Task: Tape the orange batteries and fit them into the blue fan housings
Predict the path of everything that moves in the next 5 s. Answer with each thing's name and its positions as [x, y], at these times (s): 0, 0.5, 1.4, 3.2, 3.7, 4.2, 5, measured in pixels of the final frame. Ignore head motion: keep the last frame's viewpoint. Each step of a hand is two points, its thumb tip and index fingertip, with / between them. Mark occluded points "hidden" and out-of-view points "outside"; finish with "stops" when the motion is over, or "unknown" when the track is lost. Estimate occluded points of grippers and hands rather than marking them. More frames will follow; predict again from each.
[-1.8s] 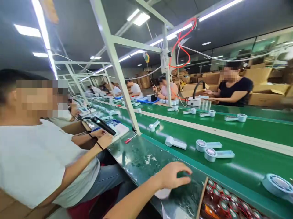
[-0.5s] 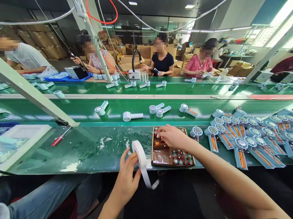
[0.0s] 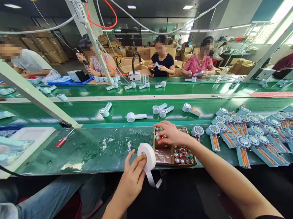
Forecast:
white tape roll: [146, 156] [156, 159] [125, 153] [131, 163] [123, 160] [140, 156] [145, 158]
orange battery: [158, 138] [172, 152] [229, 143] hidden hidden [206, 115] [206, 115]
light blue fan housing: [165, 111] [165, 111] [165, 111] [165, 111] [186, 113] [200, 114] [200, 114]
left hand: [140, 168]/[148, 159] [146, 165]/[159, 164] [125, 152]/[128, 141] unknown
right hand: [160, 142]/[158, 141] [170, 154]/[177, 154] [231, 138]/[232, 135] unknown

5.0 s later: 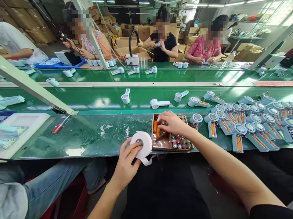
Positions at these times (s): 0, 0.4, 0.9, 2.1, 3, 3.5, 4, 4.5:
white tape roll: [141, 145] [144, 146] [148, 148] [148, 153] [114, 139] stops
orange battery: [158, 131] hidden hidden [233, 119] [222, 142] [205, 122] [158, 105] hidden
light blue fan housing: [181, 96] [181, 96] [181, 96] [181, 96] [196, 87] [155, 106] [155, 107] hidden
left hand: [136, 155]/[141, 149] [139, 157]/[146, 150] [142, 159]/[150, 152] [149, 159]/[152, 152] [196, 94]/[194, 92] [149, 107]/[152, 107] [156, 103]/[154, 101] [160, 103]/[158, 102]
right hand: [159, 126]/[158, 123] [157, 128]/[158, 130] [158, 133]/[159, 133] [229, 123]/[235, 119] [225, 138]/[225, 134] [206, 120]/[207, 113] [157, 108]/[156, 107] [156, 111]/[159, 109]

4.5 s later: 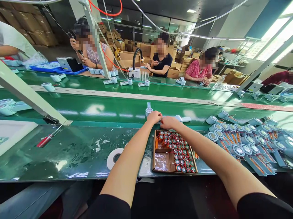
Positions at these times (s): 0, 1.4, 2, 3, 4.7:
white tape roll: [115, 159] [124, 161] [125, 166] [162, 171] [133, 152]
orange battery: hidden hidden [163, 140] [184, 173] [234, 168]
light blue fan housing: [183, 119] [183, 119] [183, 119] [183, 119] [194, 119]
left hand: [163, 118]/[161, 117] [124, 173]/[125, 165] [128, 176]/[128, 171] [151, 180]/[160, 178] [193, 119]/[194, 114]
right hand: [159, 127]/[162, 124] [155, 152]/[152, 146] [161, 144]/[162, 141] [174, 169]/[174, 168] [233, 172]/[231, 167]

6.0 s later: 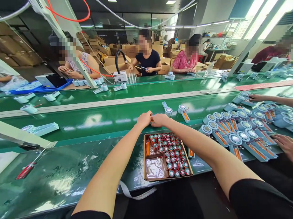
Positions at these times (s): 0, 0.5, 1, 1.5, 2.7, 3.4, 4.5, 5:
white tape roll: [113, 172] [113, 172] [113, 172] [113, 172] [162, 158] [109, 160] [103, 159] [103, 159]
orange battery: hidden [149, 149] [161, 160] [175, 174] [184, 159] [228, 156] hidden hidden
light blue fan housing: [167, 109] [167, 109] [167, 109] [167, 109] [167, 109] [167, 109] [153, 112] [149, 128]
left hand: [154, 117]/[150, 116] [150, 136]/[155, 134] [149, 139]/[148, 138] [141, 169]/[140, 170] [165, 171]/[170, 162] [117, 164]/[117, 149] [146, 120]/[153, 115] [143, 131]/[146, 131]
right hand: [153, 125]/[153, 123] [184, 157]/[179, 155] [187, 170]/[182, 169] [174, 181]/[172, 165] [191, 164]/[193, 151] [233, 155]/[237, 147] unknown

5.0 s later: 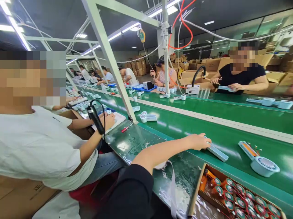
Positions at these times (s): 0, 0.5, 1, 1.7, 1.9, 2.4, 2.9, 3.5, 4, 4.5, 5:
orange battery: hidden [271, 166] [225, 147] [244, 146] stops
light blue fan housing: [213, 149] [218, 144] [219, 142] [245, 145] [249, 146] stops
left hand: [202, 147]/[205, 150] [213, 146]/[214, 147] [217, 136]/[218, 138] [254, 151]/[252, 143] outside outside outside outside outside unknown

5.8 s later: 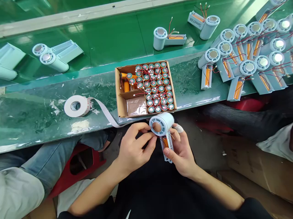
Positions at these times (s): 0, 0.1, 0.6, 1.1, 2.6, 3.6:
light blue fan housing with orange battery: [164, 133] [165, 133] [163, 135] [162, 134] [162, 133] [165, 144]
left hand: [152, 137]/[156, 136] [150, 137]/[156, 135] [153, 146]/[159, 143] [154, 144]/[159, 141] [154, 140]/[155, 137] [164, 150]/[164, 154]
right hand: [166, 148]/[173, 126] [167, 148]/[174, 126] [165, 150]/[171, 128] [164, 149]/[169, 129] [163, 146]/[169, 126] [164, 137]/[165, 128]

